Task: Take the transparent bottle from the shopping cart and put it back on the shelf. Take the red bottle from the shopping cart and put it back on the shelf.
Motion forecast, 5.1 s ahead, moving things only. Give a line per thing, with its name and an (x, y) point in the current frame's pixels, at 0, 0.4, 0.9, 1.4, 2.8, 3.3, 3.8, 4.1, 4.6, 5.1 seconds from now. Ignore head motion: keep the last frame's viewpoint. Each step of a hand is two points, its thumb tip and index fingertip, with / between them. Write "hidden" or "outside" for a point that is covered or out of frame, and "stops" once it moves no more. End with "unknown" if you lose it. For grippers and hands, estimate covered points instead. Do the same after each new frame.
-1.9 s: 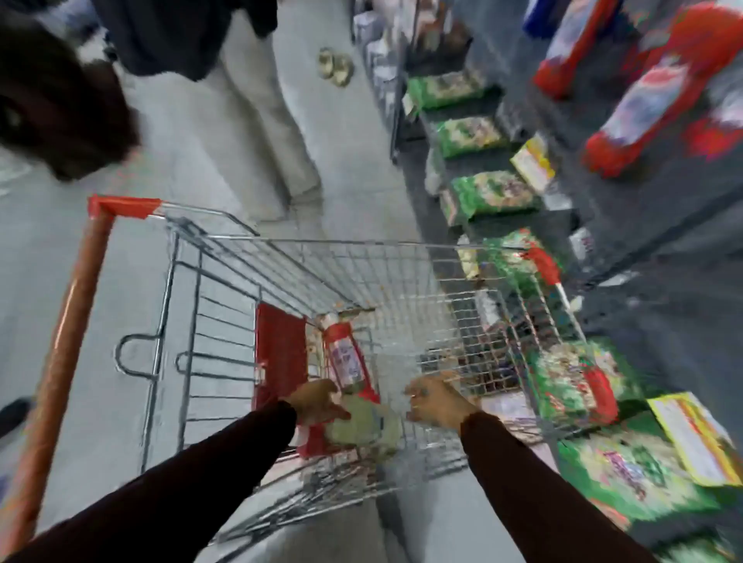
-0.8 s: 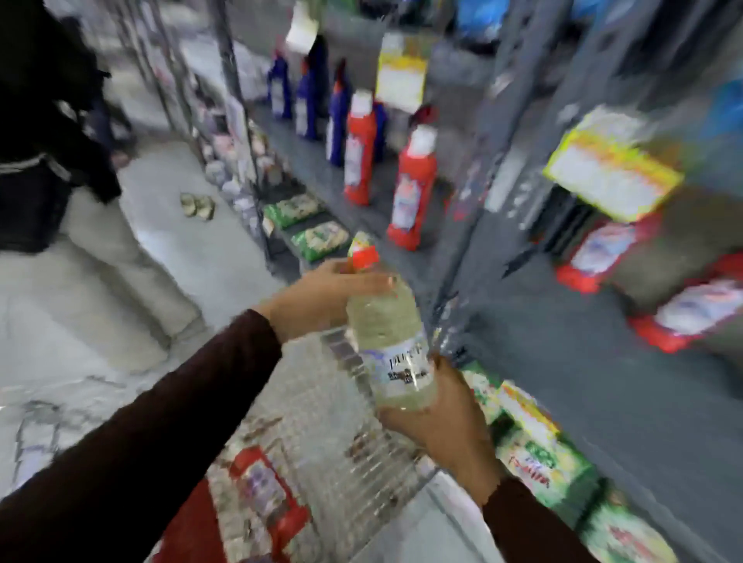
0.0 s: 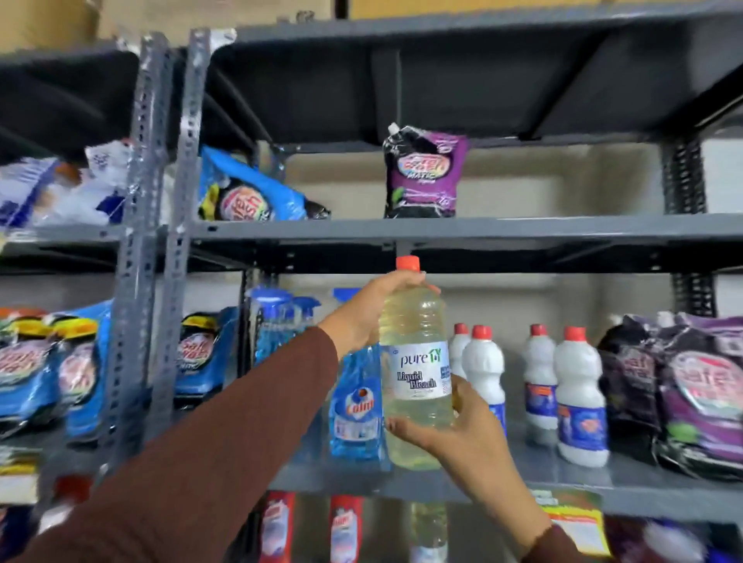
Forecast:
transparent bleach bottle with red cap: (414, 366) (435, 383) outside outside hidden hidden hidden hidden outside outside
red Harpic bottle with white cap: hidden hidden hidden hidden hidden hidden outside outside (262, 512) (399, 347)
left hand: (425, 282)/(441, 298) (450, 300)/(462, 316) (412, 562)/(424, 550) (434, 556)/(430, 551) unknown
right hand: (389, 431)/(420, 390) (415, 453)/(441, 407) outside outside outside unknown

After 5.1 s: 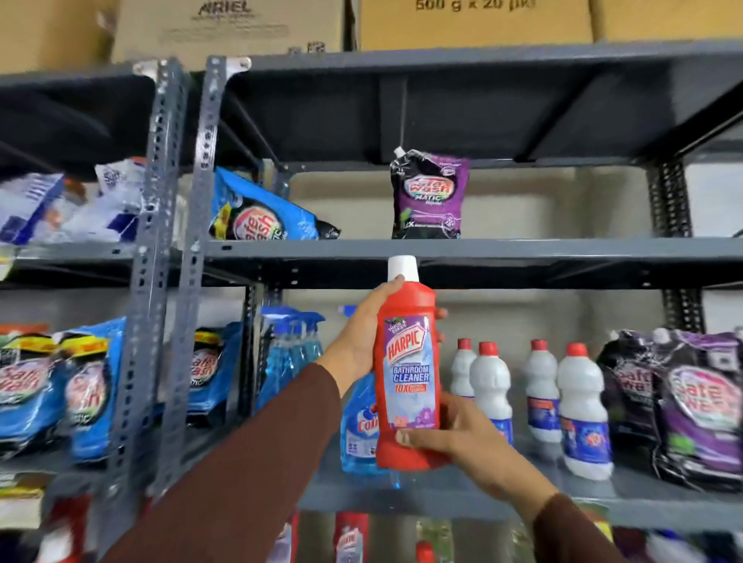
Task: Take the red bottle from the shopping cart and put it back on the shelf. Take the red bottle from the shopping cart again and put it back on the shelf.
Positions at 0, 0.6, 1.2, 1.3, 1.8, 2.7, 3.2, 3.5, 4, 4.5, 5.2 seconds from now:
red Harpic bottle with white cap: (407, 369) (374, 474) outside outside outside stops
red Harpic bottle with white cap: hidden hidden hidden hidden hidden hidden hidden hidden hidden outside (374, 379)
left hand: (408, 283)/(434, 305) (379, 395)/(402, 405) outside outside outside outside unknown
right hand: (400, 443)/(399, 412) outside/(365, 519) outside outside outside outside unknown

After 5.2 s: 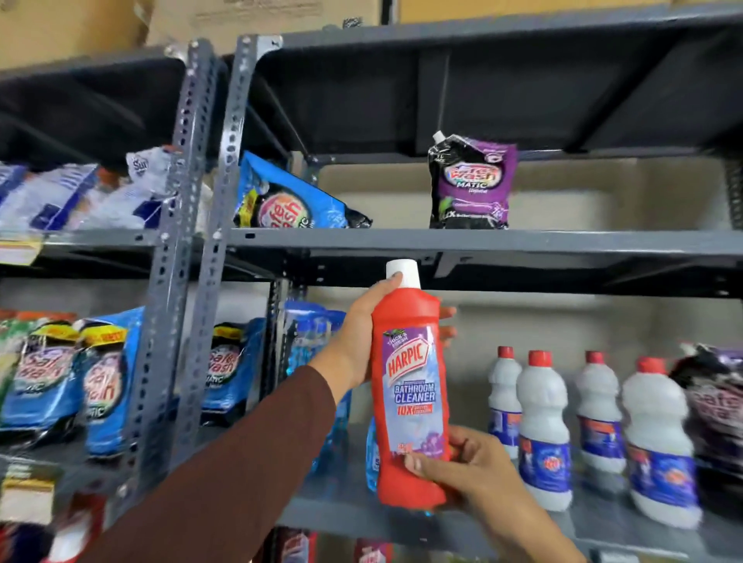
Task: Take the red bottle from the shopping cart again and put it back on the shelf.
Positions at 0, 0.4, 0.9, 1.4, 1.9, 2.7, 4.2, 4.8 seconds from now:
red Harpic bottle with white cap: (410, 389) (399, 447) outside outside outside outside stops
left hand: (406, 281)/(440, 305) (405, 333)/(427, 351) outside outside outside outside outside outside
right hand: (403, 479)/(399, 444) (393, 550)/(383, 505) outside outside outside outside outside outside

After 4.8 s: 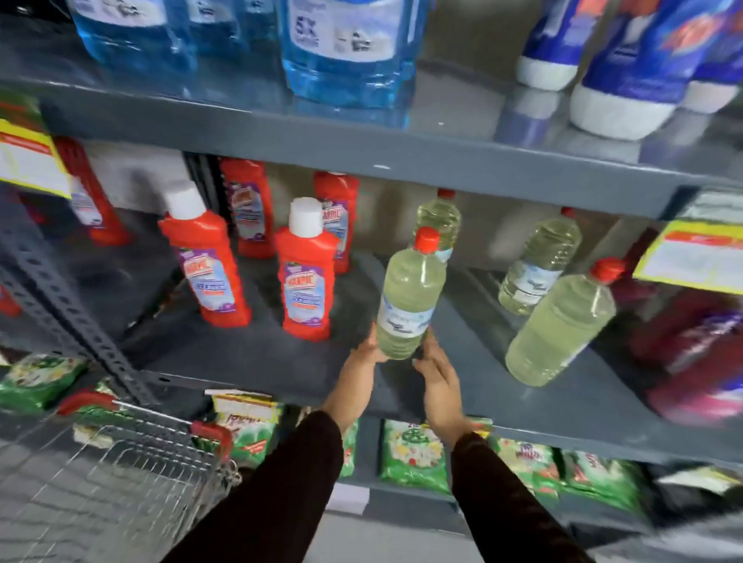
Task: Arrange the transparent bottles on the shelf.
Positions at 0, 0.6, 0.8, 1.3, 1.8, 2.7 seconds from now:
transparent bleach bottle with red cap: (410, 296) (432, 301) stops
left hand: (390, 360)/(378, 325) (386, 373)/(397, 321) (401, 368)/(399, 336) (543, 379)/(531, 358) (529, 346)/(522, 354) (536, 334)/(534, 342)
right hand: (416, 365)/(420, 333) (442, 363)/(443, 331) (461, 366)/(460, 339) (610, 356)/(587, 337) (608, 359)/(572, 342) (624, 370)/(583, 355)

